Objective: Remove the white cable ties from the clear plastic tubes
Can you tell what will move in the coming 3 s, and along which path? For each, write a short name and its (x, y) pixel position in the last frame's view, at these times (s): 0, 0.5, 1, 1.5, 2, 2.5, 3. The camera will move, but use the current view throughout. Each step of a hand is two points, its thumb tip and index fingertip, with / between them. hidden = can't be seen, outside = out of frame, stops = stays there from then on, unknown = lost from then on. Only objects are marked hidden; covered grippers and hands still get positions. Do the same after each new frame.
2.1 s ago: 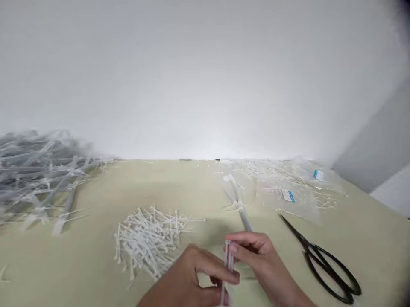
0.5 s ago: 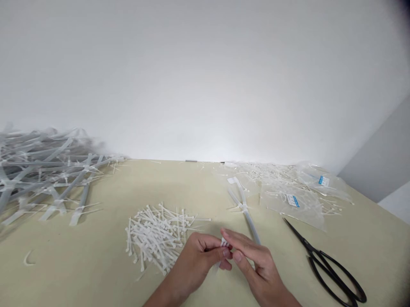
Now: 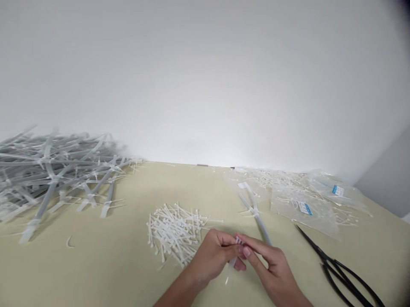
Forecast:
pile of white cable ties: (176, 232) (176, 232) (176, 232) (176, 232) (176, 232) (176, 232) (181, 241)
small bunch of white cable ties: (236, 250) (223, 238) hidden hidden hidden hidden hidden
single white cable tie: hidden (264, 213) (267, 217) (246, 238) (222, 230) hidden hidden
left hand: (248, 247)/(250, 259) (235, 230)/(235, 238) (188, 209)/(193, 205) (230, 218)/(235, 221) (225, 222)/(226, 229) (196, 233)/(198, 231) (150, 240)/(148, 229)
right hand: (244, 252)/(237, 237) (283, 208)/(283, 204) (277, 208)/(277, 211) (254, 224)/(252, 231) (247, 230)/(244, 224) (235, 237)/(231, 237) (191, 230)/(198, 225)

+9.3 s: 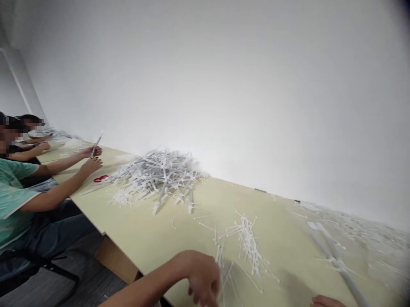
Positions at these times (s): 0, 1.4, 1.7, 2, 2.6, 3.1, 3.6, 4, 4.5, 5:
pile of white cable ties: (247, 245) (247, 245) (246, 239) (245, 240) (248, 244) (257, 243) (255, 244) (254, 244) (257, 241) (257, 238)
left hand: outside (212, 209)/(207, 208) (228, 221)/(223, 221) (222, 220)/(218, 224) (226, 233)/(228, 240) (246, 244)/(249, 254) (236, 221)/(239, 226) (230, 231)/(237, 237) (234, 238)/(246, 247) (237, 248)/(255, 260)

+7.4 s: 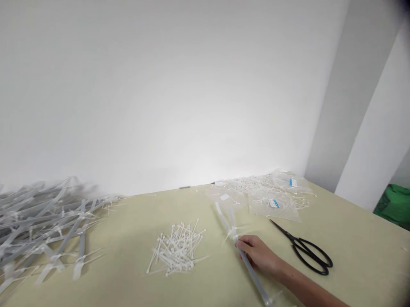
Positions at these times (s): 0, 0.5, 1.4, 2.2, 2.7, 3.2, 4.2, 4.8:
black scissors: (297, 243) (297, 243) (296, 238) (256, 241) (253, 239) (253, 232) (253, 231) (250, 230)
Y-shaped clear plastic tube with ties: (242, 253) (249, 253) (252, 255) (231, 242) (229, 243) (233, 243) (233, 245) (240, 242)
right hand: (238, 240)/(240, 254) (253, 238)/(256, 248) (306, 244)/(306, 248) (257, 247)/(263, 247) (254, 245)/(260, 244) (253, 238)/(259, 234) (252, 233)/(255, 226) (250, 234)/(247, 223)

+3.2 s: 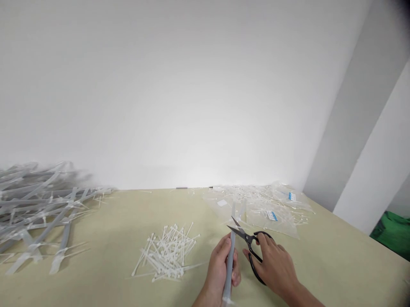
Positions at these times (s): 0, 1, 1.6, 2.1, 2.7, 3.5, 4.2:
black scissors: (251, 242) (251, 241) (248, 240) (246, 243) (244, 248) (241, 246) (243, 249)
left hand: (230, 238)/(235, 244) (230, 241)/(234, 248) (238, 242)/(239, 251) (238, 242)/(240, 248) (241, 243)/(240, 248) unknown
right hand: (250, 249)/(256, 246) (249, 243)/(253, 237) (248, 245)/(245, 233) (247, 249)/(246, 248) (243, 252)/(244, 254) (241, 253)/(239, 248) (245, 253)/(242, 253)

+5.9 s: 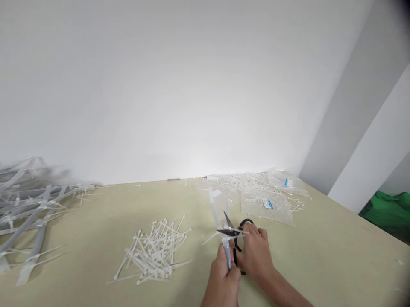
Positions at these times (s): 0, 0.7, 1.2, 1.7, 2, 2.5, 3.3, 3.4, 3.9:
black scissors: (238, 236) (231, 238) (239, 228) (242, 230) (252, 221) (255, 228) (252, 234) (252, 234) (240, 238)
Y-shaped clear plastic tube with ties: (227, 251) (217, 248) (211, 250) (204, 247) (207, 245) (232, 249) (235, 245) (233, 244) (221, 248)
left hand: (241, 265)/(239, 249) (229, 262)/(225, 253) (210, 231)/(219, 243) (204, 231)/(212, 243) (206, 228)/(214, 244) (232, 241)/(240, 258) (245, 250)/(245, 260) (238, 245)/(240, 260) (221, 236)/(227, 241)
right hand: (236, 239)/(237, 235) (238, 242)/(237, 247) (237, 230)/(242, 226) (240, 234)/(244, 223) (245, 226)/(249, 218) (242, 233)/(238, 234) (238, 239)/(234, 237) (240, 235)/(237, 234) (235, 244)/(240, 236)

